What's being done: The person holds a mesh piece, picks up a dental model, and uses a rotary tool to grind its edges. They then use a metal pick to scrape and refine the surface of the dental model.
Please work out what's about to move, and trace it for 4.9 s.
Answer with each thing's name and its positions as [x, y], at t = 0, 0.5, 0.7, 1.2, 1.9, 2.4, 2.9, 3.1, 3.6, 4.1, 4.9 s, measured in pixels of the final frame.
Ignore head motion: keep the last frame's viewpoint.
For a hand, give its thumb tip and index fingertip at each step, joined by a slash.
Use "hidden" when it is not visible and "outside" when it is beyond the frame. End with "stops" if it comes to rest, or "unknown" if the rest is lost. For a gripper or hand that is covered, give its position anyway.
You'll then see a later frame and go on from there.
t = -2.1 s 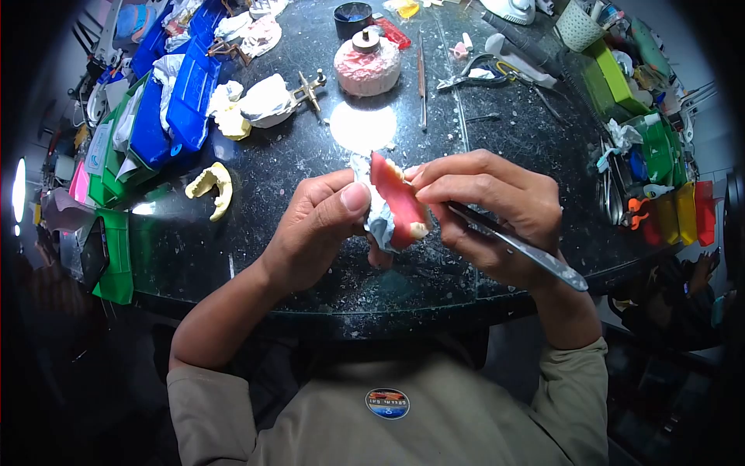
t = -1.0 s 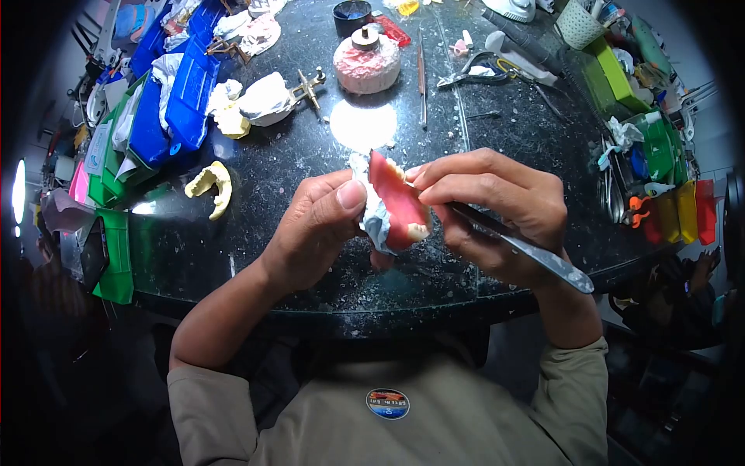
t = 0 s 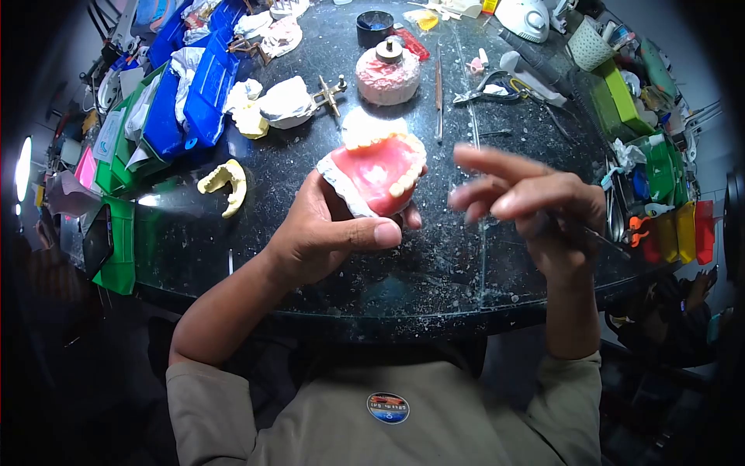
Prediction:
pink denture on plaster model: [372, 172] [364, 160] [344, 138] [328, 126] [348, 138] [346, 138] [338, 130] [342, 134] [356, 142] [360, 149] [362, 184]
flat metal wax knife: [585, 231] [533, 133] [528, 131] [553, 135] [542, 134] [540, 133] [539, 131] [538, 131] [535, 130] stops
left hand: [401, 241]/[408, 161] [398, 211]/[384, 139] [370, 180]/[359, 121] [359, 151]/[342, 111] [380, 170]/[357, 121] [379, 169]/[356, 120] [374, 162]/[351, 115] [376, 165]/[353, 117] [391, 191]/[361, 116] [395, 202]/[369, 119] [361, 144]/[379, 144]
right hand: [525, 227]/[490, 195] [523, 126]/[524, 144] [523, 136]/[532, 132] [549, 136]/[555, 124] [539, 145]/[543, 125] [540, 146]/[543, 127] [541, 147]/[543, 127] [542, 147]/[543, 126] [541, 146]/[541, 126] stops

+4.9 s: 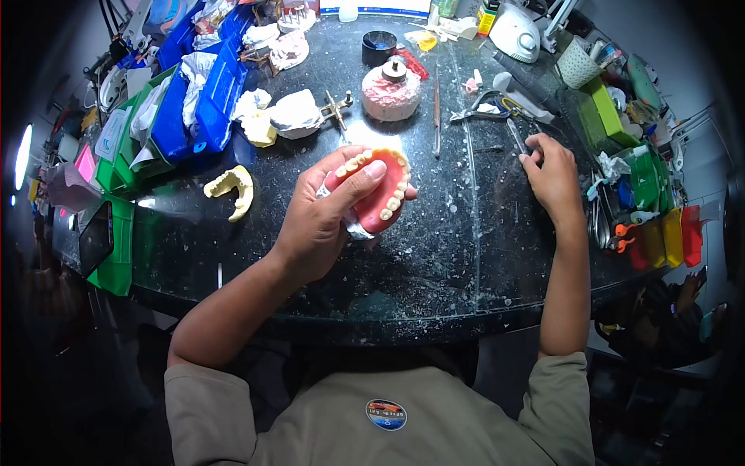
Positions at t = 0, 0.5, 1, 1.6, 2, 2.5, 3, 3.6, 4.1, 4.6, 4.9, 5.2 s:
pink denture on plaster model: [372, 191] [373, 167] [375, 167] [393, 164] [391, 166] [398, 175] [410, 182] stops
rotary handpiece with disc: [518, 71] [518, 71] [518, 71] [520, 74] [518, 131] [490, 180] stops
left hand: [374, 154]/[387, 156] [338, 144]/[377, 140] [375, 187]/[374, 141] [407, 211]/[389, 142] [409, 213]/[386, 141] [418, 224]/[390, 141] [429, 229]/[401, 145] [429, 233]/[403, 148] [426, 233]/[404, 148] [426, 232]/[403, 148] [420, 231]/[403, 146] [419, 230]/[403, 145]
right hand: [525, 157]/[532, 146] [525, 156]/[532, 150] [525, 155]/[530, 150] [522, 83]/[519, 60] [494, 134]/[499, 109] [435, 224]/[474, 178] [430, 234]/[480, 186] stops

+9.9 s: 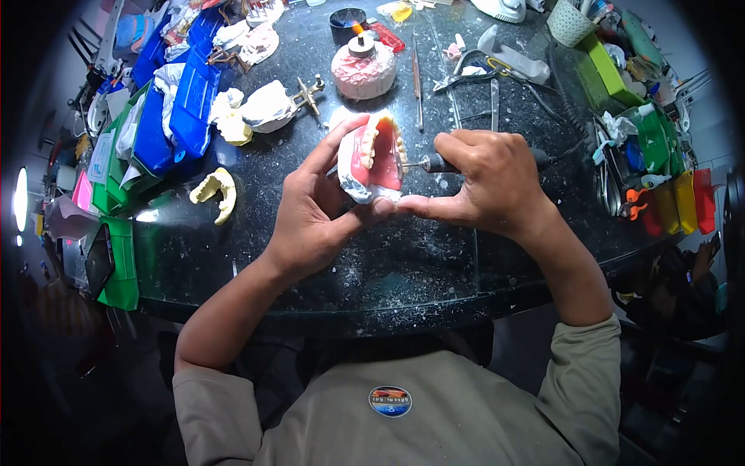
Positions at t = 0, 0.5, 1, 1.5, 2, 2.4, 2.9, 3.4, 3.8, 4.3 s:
pink denture on plaster model: [371, 157] [369, 155] [375, 159] [377, 159] [378, 159] [378, 159] [369, 148] [369, 154] [366, 164] [376, 176]
rotary handpiece with disc: [471, 162] [472, 160] [477, 151] [477, 153] [476, 154] [475, 155] [472, 145] [468, 149] [472, 151] [472, 156]
left hand: [392, 209]/[367, 117] [391, 203]/[364, 117] [388, 208]/[370, 123] [376, 199]/[370, 126] [378, 201]/[372, 125] [379, 201]/[373, 124] [369, 181]/[362, 119] [360, 169]/[370, 128] [300, 131]/[379, 148] [313, 136]/[381, 153]

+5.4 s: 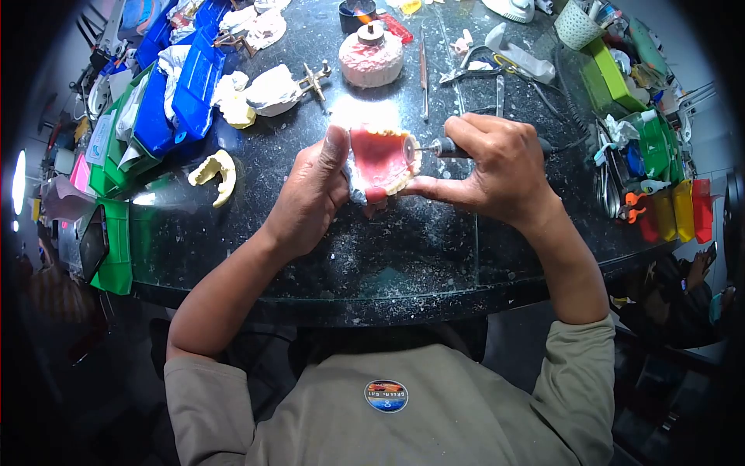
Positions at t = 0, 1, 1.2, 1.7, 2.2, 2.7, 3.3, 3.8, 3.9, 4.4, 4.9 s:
left hand: [328, 119]/[387, 140] [317, 117]/[384, 139] [315, 116]/[383, 139] [320, 119]/[385, 140] [322, 119]/[385, 137] [331, 122]/[375, 124] [319, 116]/[379, 130] [327, 120]/[383, 137] [330, 120]/[383, 137] [331, 121]/[385, 135] [347, 140]/[372, 115]

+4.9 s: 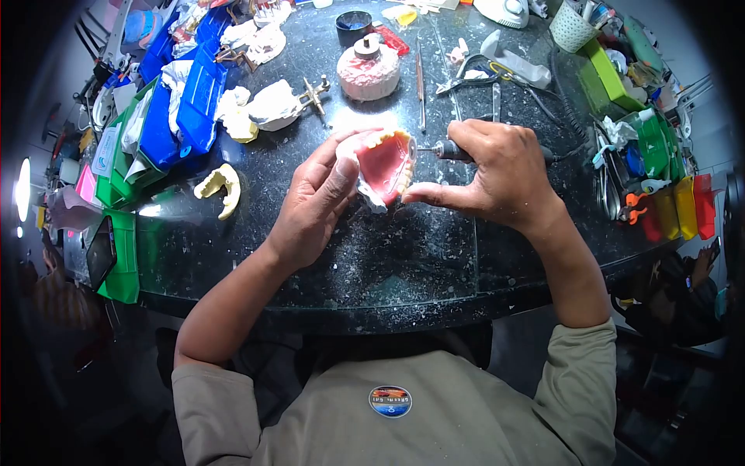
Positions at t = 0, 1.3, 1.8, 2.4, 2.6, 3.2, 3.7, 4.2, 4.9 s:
pink denture on plaster model: [380, 168] [358, 180] [366, 173] [367, 166] [313, 135] [354, 175] [356, 179] [364, 185] [344, 165]
rotary handpiece with disc: [480, 151] [479, 152] [466, 164] [462, 163] [483, 152] [454, 194] [467, 168] [460, 166] [471, 160]
left hand: [345, 155]/[370, 128] [308, 129]/[381, 149] [325, 134]/[378, 142] [344, 157]/[361, 121] [271, 125]/[324, 107] [308, 132]/[374, 142] [305, 131]/[377, 140] [323, 137]/[381, 151] [306, 134]/[380, 142]
right hand: [411, 200]/[473, 160] [423, 180]/[452, 146] [407, 224]/[444, 164] [400, 226]/[447, 163] [409, 207]/[469, 155] [427, 212]/[370, 165] [414, 203]/[420, 142] [393, 231]/[440, 164] [409, 182]/[444, 153]

